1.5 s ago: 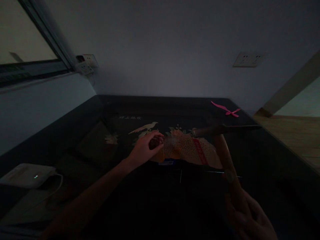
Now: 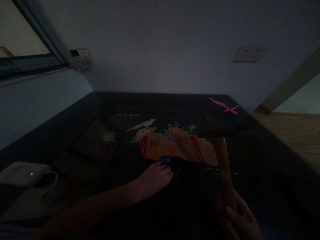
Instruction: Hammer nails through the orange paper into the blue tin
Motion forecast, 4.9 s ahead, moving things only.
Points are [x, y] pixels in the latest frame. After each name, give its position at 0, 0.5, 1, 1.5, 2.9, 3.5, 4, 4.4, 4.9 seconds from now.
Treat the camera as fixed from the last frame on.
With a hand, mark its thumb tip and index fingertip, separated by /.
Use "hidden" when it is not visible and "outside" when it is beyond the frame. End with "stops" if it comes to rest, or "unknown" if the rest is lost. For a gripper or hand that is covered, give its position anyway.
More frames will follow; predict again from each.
hammer with wooden handle: [223, 163] [225, 162] [223, 161] [212, 159] [190, 154] [192, 153] [191, 155] [192, 154] [194, 151]
small steel nail: hidden [175, 176] [164, 138] [163, 142] stops
left hand: [166, 178]/[168, 179] [166, 177]/[173, 179] [163, 139]/[163, 139] [162, 143]/[162, 142] stops
right hand: [223, 206]/[221, 187] [221, 200]/[219, 188] [220, 200]/[219, 185] [213, 193]/[214, 176] [209, 186]/[203, 167] [209, 187]/[204, 167] [209, 186]/[204, 168] [211, 184]/[204, 167] [212, 184]/[206, 166]

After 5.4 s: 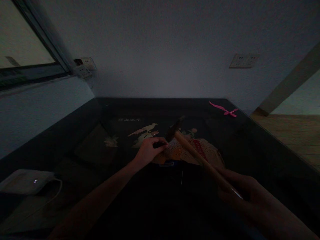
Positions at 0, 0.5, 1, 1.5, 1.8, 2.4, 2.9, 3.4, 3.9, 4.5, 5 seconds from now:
hammer with wooden handle: [197, 156] [195, 157] [197, 154] [193, 158] [195, 155] [196, 155] [194, 158] [196, 158] [217, 161] stops
left hand: [167, 146]/[168, 145] [167, 147]/[168, 146] [167, 147]/[167, 147] [167, 147]/[167, 146] [167, 146]/[167, 147] [167, 147]/[167, 147] [167, 147]/[167, 146] [167, 147]/[168, 146] [166, 147]/[168, 139] [174, 186]/[175, 183] [168, 186]/[168, 179]
right hand: [219, 187]/[211, 169] [219, 187]/[213, 169] [219, 188]/[211, 169] [218, 188]/[209, 168] [218, 190]/[210, 169] [217, 188]/[210, 168] [216, 189]/[208, 169] [218, 188]/[211, 171] [221, 192]/[217, 176] [225, 189]/[221, 175] [224, 189]/[219, 174]

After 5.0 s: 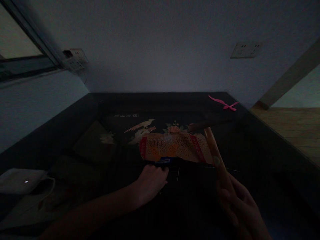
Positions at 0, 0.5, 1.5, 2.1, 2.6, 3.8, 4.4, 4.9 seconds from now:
hammer with wooden handle: [215, 157] [213, 156] [214, 155] [213, 156] [209, 143] [197, 154] [201, 148] [196, 154]
small steel nail: [161, 192] [161, 174] [164, 134] [167, 139] [166, 141] [165, 144] [167, 142] [165, 144]
left hand: [164, 182]/[164, 175] [156, 185]/[162, 180] [162, 133]/[162, 133] [166, 141]/[166, 140] stops
right hand: [220, 186]/[215, 170] [218, 185]/[214, 171] [219, 185]/[214, 170] [217, 182]/[214, 169] [225, 179]/[220, 157] [222, 188]/[216, 167] [225, 185]/[217, 164] [221, 187]/[215, 168]

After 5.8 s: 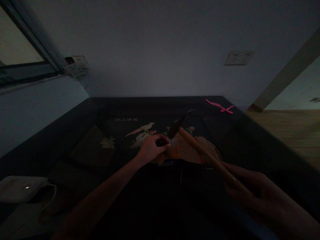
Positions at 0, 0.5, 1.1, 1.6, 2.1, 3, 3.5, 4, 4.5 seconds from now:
hammer with wooden handle: [202, 150] [200, 155] [203, 151] [199, 155] [200, 155] [210, 149] [219, 152] stops
left hand: [169, 146]/[169, 145] [169, 146]/[169, 144] [168, 145]/[168, 144] [168, 145]/[168, 144] [168, 145]/[168, 144] [168, 145]/[168, 144] [164, 139]/[166, 134] [182, 182]/[184, 183] [192, 184]/[189, 185]

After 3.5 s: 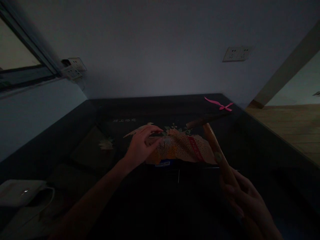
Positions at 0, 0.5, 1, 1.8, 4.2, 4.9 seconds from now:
hammer with wooden handle: [217, 151] [213, 151] [215, 151] [217, 151] hidden [209, 146]
small steel nail: [178, 176] hidden hidden [188, 173] [169, 145] [170, 145]
left hand: [160, 139]/[161, 134] [180, 182]/[181, 183] [190, 184]/[187, 185] [185, 173]/[187, 174] [170, 145]/[169, 144] [170, 145]/[170, 144]

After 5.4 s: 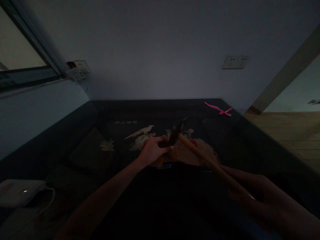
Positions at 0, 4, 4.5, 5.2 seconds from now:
hammer with wooden handle: [203, 157] [201, 160] [205, 157] [211, 155]
right hand: [230, 191]/[221, 169] [228, 192]/[218, 171] [230, 190]/[221, 169] [225, 188]/[218, 170]

